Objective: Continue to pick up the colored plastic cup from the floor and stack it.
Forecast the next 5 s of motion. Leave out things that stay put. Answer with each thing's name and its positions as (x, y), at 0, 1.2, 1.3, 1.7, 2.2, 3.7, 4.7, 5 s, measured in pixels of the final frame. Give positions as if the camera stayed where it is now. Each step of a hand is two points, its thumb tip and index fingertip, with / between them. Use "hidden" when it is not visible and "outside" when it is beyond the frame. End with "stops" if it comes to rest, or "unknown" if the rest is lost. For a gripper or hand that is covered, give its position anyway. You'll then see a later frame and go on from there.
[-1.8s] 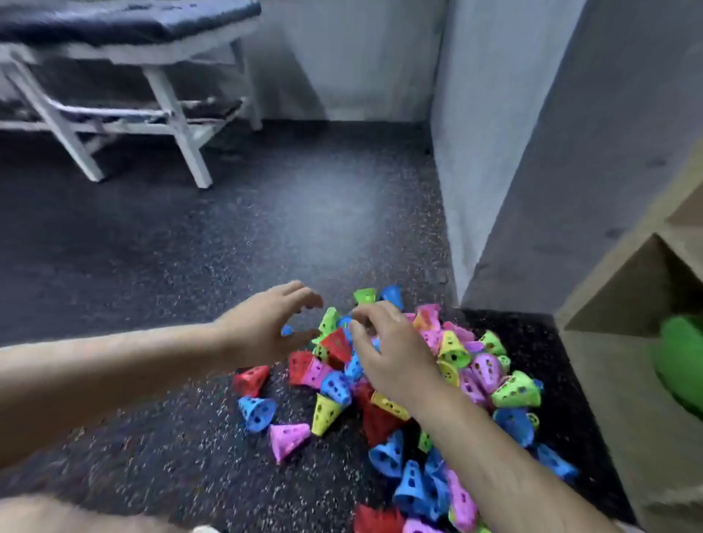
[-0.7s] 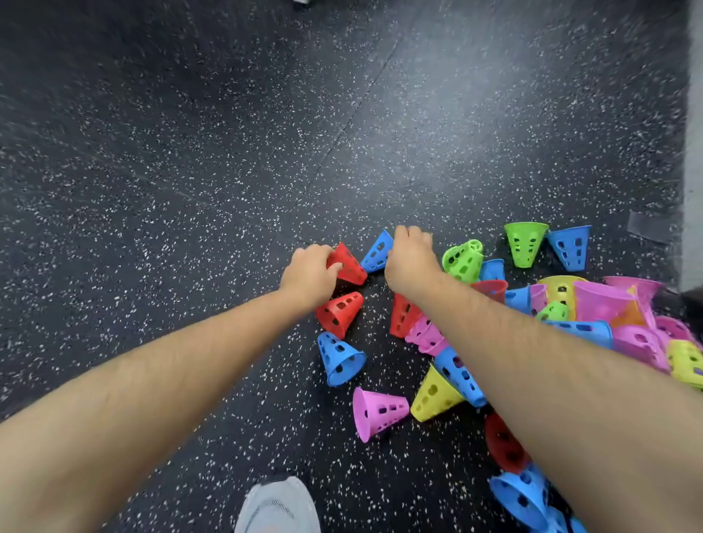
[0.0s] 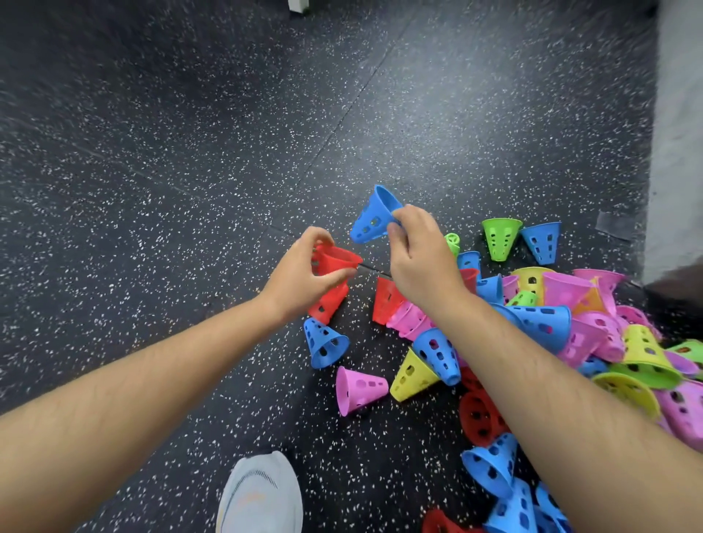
red perforated plastic cup: (335, 259) (267, 344) (266, 344) hidden hidden hidden hidden hidden
stack of nested colored cups: hidden hidden hidden (275, 337) (284, 350) (318, 376) (357, 395) (377, 398)
blue perforated plastic cup: (376, 214) (279, 323) (278, 323) (282, 327) hidden hidden hidden hidden
red perforated plastic cup: (328, 302) (312, 300) (311, 301) (307, 277) (285, 342) hidden hidden hidden
blue perforated plastic cup: (324, 343) (324, 343) (324, 343) (324, 343) (324, 343) (323, 362) (355, 379) hidden
pink perforated plastic cup: (359, 389) (359, 389) (359, 389) (359, 389) (359, 389) (359, 389) (387, 367) (379, 383)
left hand: (356, 273)/(334, 249) (284, 349)/(267, 305) (283, 349)/(267, 306) (286, 355)/(270, 308) (291, 374)/(276, 319) (328, 400)/(318, 348) (362, 419)/(359, 368) (384, 426)/(380, 370)
right hand: (394, 227)/(388, 231) (317, 295)/(326, 289) (323, 301)/(323, 292) (328, 272)/(322, 262) (306, 334)/(306, 317) (364, 399)/(351, 367) (406, 396)/(404, 387) (405, 416)/(407, 393)

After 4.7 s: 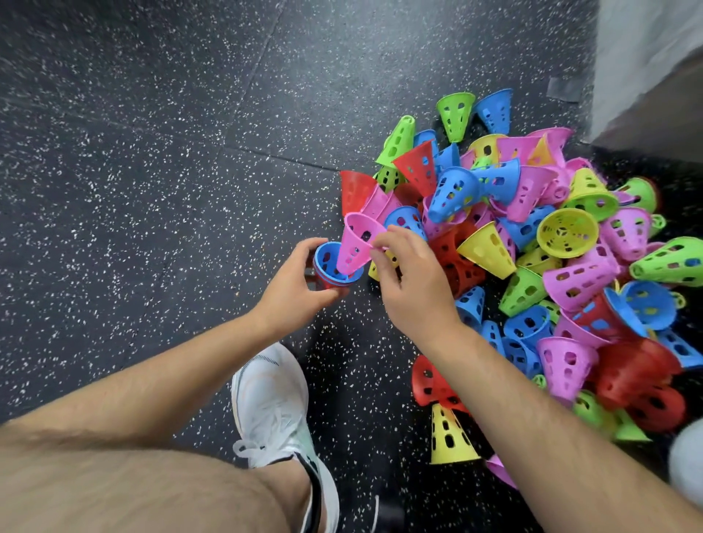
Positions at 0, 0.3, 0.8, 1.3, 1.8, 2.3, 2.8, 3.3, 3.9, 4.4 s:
stack of nested colored cups: (335, 271) (353, 270) (351, 270) (350, 269) (357, 264) (364, 286) (360, 293) (376, 272) (415, 226) (399, 237)
pink perforated plastic cup: (358, 242) (357, 262) (354, 261) (353, 261) hidden hidden hidden hidden hidden hidden
yellow perforated plastic cup: (380, 264) (380, 264) (380, 264) (397, 251) (361, 253) (368, 277) (364, 284) hidden hidden hidden
blue perforated plastic cup: (404, 222) (404, 222) (404, 222) (404, 222) (404, 222) (404, 339) (417, 275) (375, 266) (409, 226) (394, 235)
blue perforated plastic cup: (454, 192) (454, 192) (454, 192) (454, 192) (454, 192) (454, 192) (454, 192) (454, 192) (452, 186) (435, 191)
left hand: (343, 292)/(332, 247) (364, 293)/(352, 245) (360, 291)/(350, 247) (359, 291)/(350, 247) (368, 287)/(357, 243) (367, 311)/(362, 265) (365, 317)/(362, 272) (376, 296)/(379, 252) (422, 254)/(417, 208) (406, 262)/(404, 215)
right hand: (376, 252)/(373, 247) (378, 271)/(378, 257) (395, 256)/(395, 243) (420, 243)/(419, 243) (381, 267)/(377, 255) (414, 346)/(399, 350) (410, 287)/(431, 264) (374, 277)/(398, 235) (447, 184)/(479, 162) (464, 185)/(458, 184)

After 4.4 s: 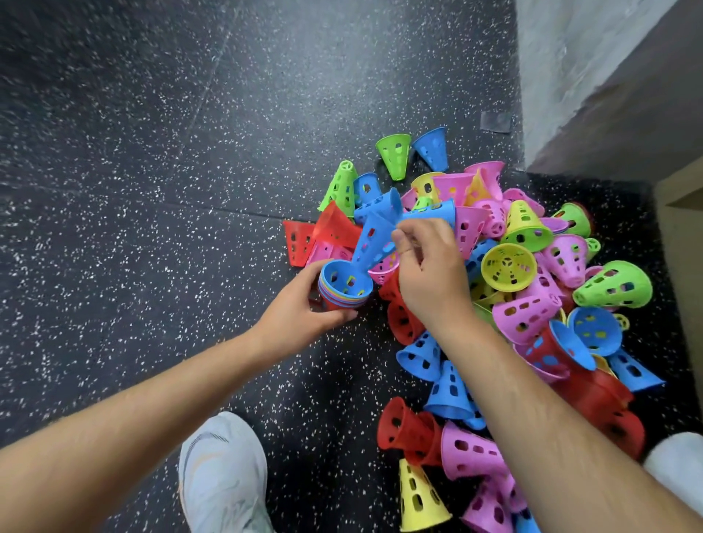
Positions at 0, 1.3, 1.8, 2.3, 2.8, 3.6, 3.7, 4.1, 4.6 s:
stack of nested colored cups: (343, 290) (289, 304) (285, 304) (276, 288) (268, 281) (319, 316) (323, 324) (325, 334) (312, 325)
blue perforated plastic cup: (375, 240) (292, 295) (288, 294) hidden hidden hidden hidden hidden hidden
red perforated plastic cup: (335, 227) (319, 278) (315, 238) (270, 277) (262, 270) hidden hidden hidden hidden
red perforated plastic cup: (298, 242) (298, 242) (298, 242) (298, 242) (288, 233) (322, 305) (326, 312) (328, 322) (316, 312)
pink perforated plastic cup: (326, 253) (326, 253) (326, 253) (326, 253) (326, 253) (367, 327) (368, 326) (369, 317) (367, 310)
left hand: (353, 315)/(345, 267) (302, 328)/(287, 286) (296, 329)/(281, 286) (289, 311)/(273, 273) (281, 305)/(264, 268) (330, 347)/(316, 301) (334, 356)/(321, 309) (336, 364)/(324, 318) (321, 353)/(309, 310)
right hand: (398, 235)/(395, 234) (334, 287)/(324, 288) (298, 258)/(329, 228) (283, 248)/(298, 239) (300, 228)/(301, 229) (366, 316)/(364, 306) (378, 337)/(378, 336) (383, 348)/(377, 333) (366, 324)/(385, 305)

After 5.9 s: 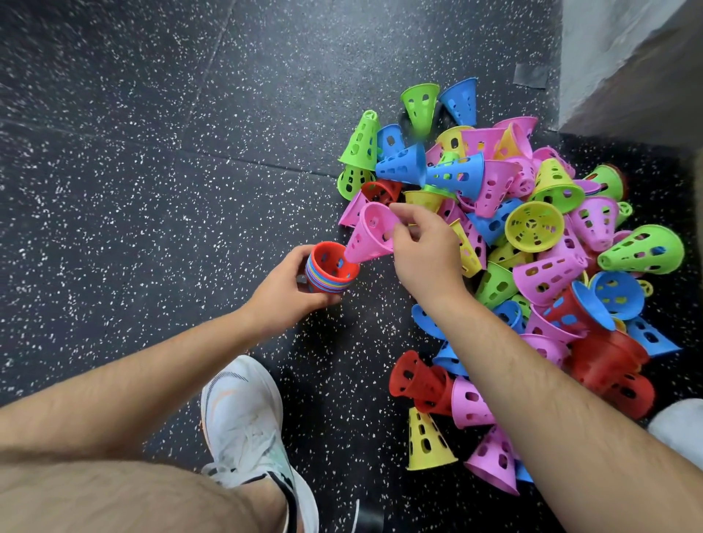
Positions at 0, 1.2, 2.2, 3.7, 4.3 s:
stack of nested colored cups: (331, 273) (319, 252) (342, 225) (324, 178) (324, 185)
pink perforated plastic cup: (371, 232) (323, 246) hidden hidden hidden
red perforated plastic cup: (381, 192) (381, 192) (378, 192) (327, 169) (328, 174)
green perforated plastic cup: (360, 141) (360, 141) (360, 141) (364, 116) (358, 121)
left hand: (339, 300)/(329, 253) (336, 275)/(320, 238) (362, 250)/(345, 210) (342, 205)/(324, 166) (345, 211)/(326, 171)
right hand: (400, 225)/(388, 208) (363, 215)/(369, 214) (380, 199)/(385, 205) (369, 159)/(342, 140) (332, 128)/(372, 96)

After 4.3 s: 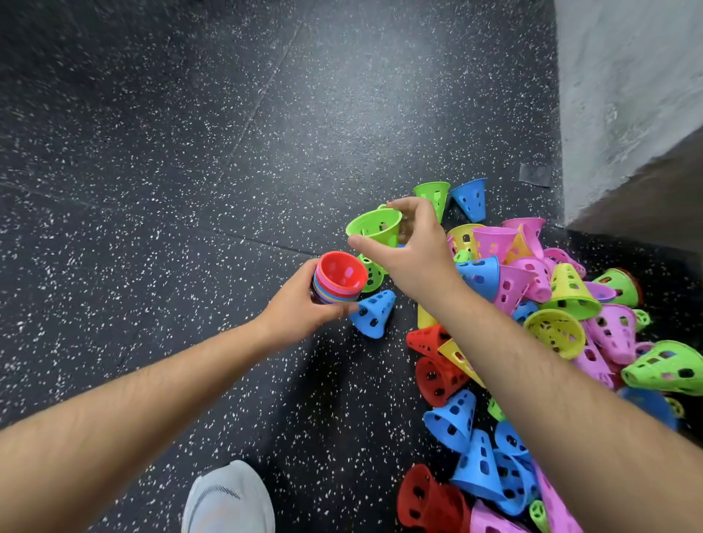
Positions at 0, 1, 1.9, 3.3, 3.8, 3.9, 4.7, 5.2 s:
stack of nested colored cups: (337, 281) (326, 298) (339, 272) (331, 298) (331, 347) (334, 352) (343, 339) (354, 317)
green perforated plastic cup: (375, 227) (329, 288) hidden hidden hidden hidden hidden hidden
green perforated plastic cup: (371, 274) (354, 286) (342, 262) (335, 286) hidden hidden hidden hidden
green perforated plastic cup: hidden (379, 224) (379, 224) (359, 248) (336, 341) (339, 340) (348, 328) hidden
blue perforated plastic cup: (375, 313) (375, 313) (375, 313) (375, 313) (375, 313) (375, 313) (397, 281) (363, 307)
left hand: (357, 309)/(340, 266) (344, 325)/(327, 287) (348, 304)/(340, 269) (349, 333)/(332, 287) (343, 391)/(330, 346) (353, 393)/(335, 347) (354, 377)/(342, 334) (371, 352)/(356, 309)
right hand: (350, 239)/(389, 207) (365, 282)/(359, 262) (325, 284)/(350, 239) (348, 272)/(375, 239) (327, 374)/(343, 305) (356, 336)/(363, 299) (378, 300)/(410, 271) (352, 322)/(369, 280)

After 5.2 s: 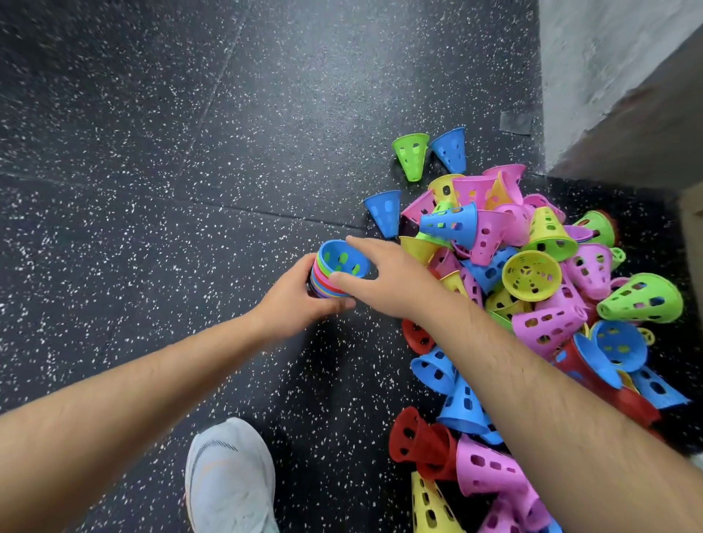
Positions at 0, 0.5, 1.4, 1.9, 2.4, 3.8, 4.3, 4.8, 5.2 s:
stack of nested colored cups: (336, 273) (343, 247) (351, 214) (374, 178) (364, 183) (385, 176) (390, 224) (411, 257) (413, 282)
blue perforated plastic cup: (344, 260) (349, 235) hidden hidden hidden hidden hidden hidden hidden
blue perforated plastic cup: (384, 212) (376, 209) (355, 198) (379, 168) (368, 172) hidden hidden hidden hidden
green perforated plastic cup: (411, 155) (411, 155) (411, 155) (405, 154) (404, 116) (392, 163) hidden hidden hidden
blue perforated plastic cup: (449, 149) (449, 149) (449, 149) (449, 149) hidden (419, 116) (391, 206) (407, 231) (406, 249)
left hand: (354, 304)/(338, 265) (356, 280)/(343, 244) (366, 246)/(354, 216) (386, 209)/(370, 185) (378, 211)/(364, 186) (401, 210)/(380, 186) (408, 268)/(386, 235) (435, 305)/(404, 265) (450, 330)/(405, 290)
right hand: (333, 275)/(349, 235) (394, 219)/(386, 192) (368, 193)/(367, 186) (412, 145)/(409, 126) (425, 112)/(420, 112) (456, 92)/(443, 93) (453, 209)/(457, 189) (474, 230)/(481, 201) (465, 221)/(473, 211)

